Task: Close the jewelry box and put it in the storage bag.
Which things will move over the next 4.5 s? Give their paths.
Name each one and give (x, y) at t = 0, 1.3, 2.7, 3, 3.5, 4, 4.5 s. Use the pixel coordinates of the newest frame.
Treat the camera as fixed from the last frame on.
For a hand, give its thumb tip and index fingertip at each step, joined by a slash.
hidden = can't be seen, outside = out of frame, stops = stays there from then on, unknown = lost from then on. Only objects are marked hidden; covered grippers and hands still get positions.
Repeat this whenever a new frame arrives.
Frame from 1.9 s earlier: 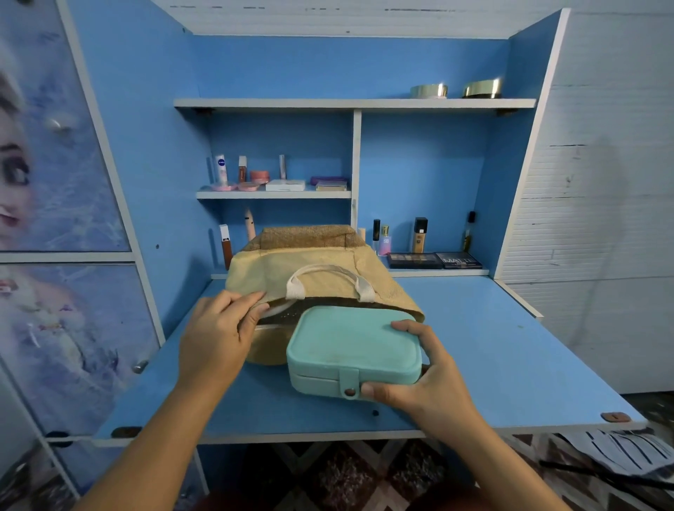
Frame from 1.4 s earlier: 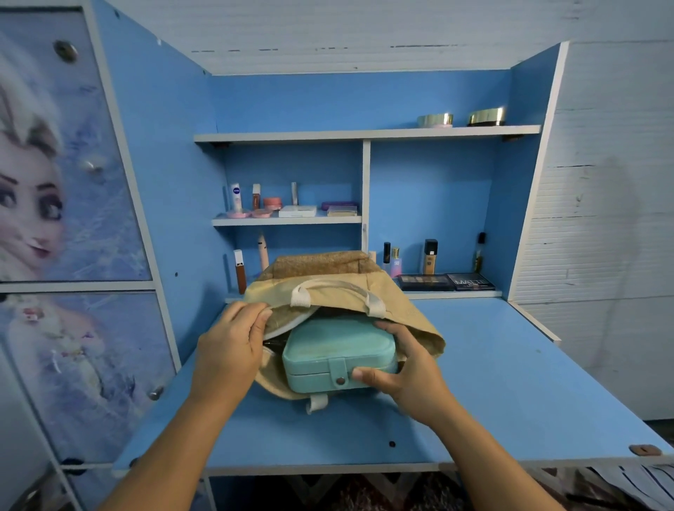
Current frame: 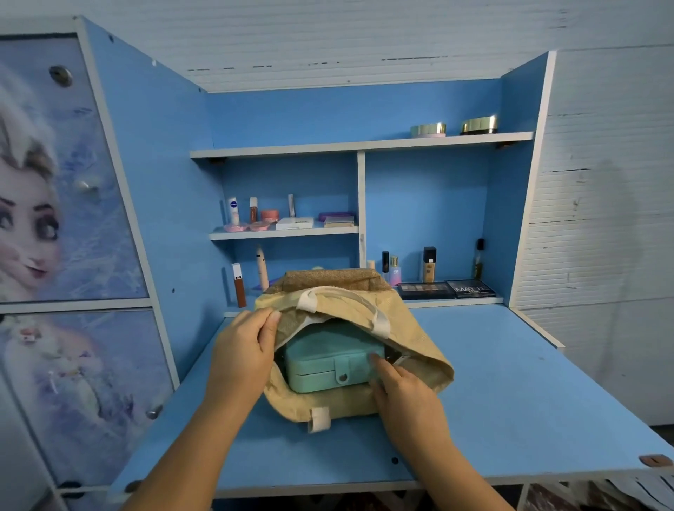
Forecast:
teal jewelry box: (333, 356) (325, 367) (328, 299) (329, 293) (334, 342) stops
tan canvas tote bag: (345, 332) (328, 339) (329, 286) (331, 284) (335, 322) (335, 325) (340, 325)
left hand: (274, 313)/(278, 328) (279, 382)/(266, 340) (250, 304)/(244, 290) (254, 292)/(233, 261) (266, 373)/(255, 339) (355, 392)/(347, 373) (389, 379)/(385, 359)
right hand: (374, 373)/(367, 347) (406, 352)/(401, 350) (412, 306)/(412, 287) (408, 293)/(417, 269) (409, 360)/(405, 327) (420, 339)/(426, 351) (407, 323)/(421, 344)

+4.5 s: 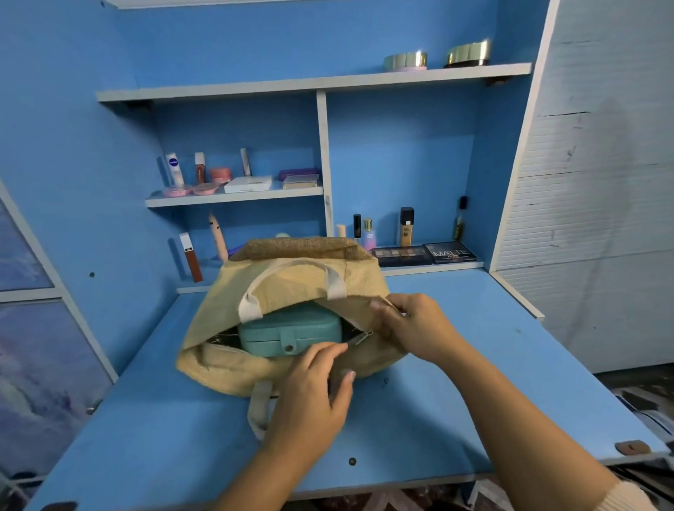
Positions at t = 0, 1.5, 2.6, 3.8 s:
left hand: (349, 369)/(347, 345) (358, 330)/(355, 344) (351, 325)/(351, 338) (226, 361)/(223, 374)
right hand: (373, 303)/(389, 325) (386, 320)/(375, 295) (374, 327)/(370, 295) (386, 313)/(390, 312)

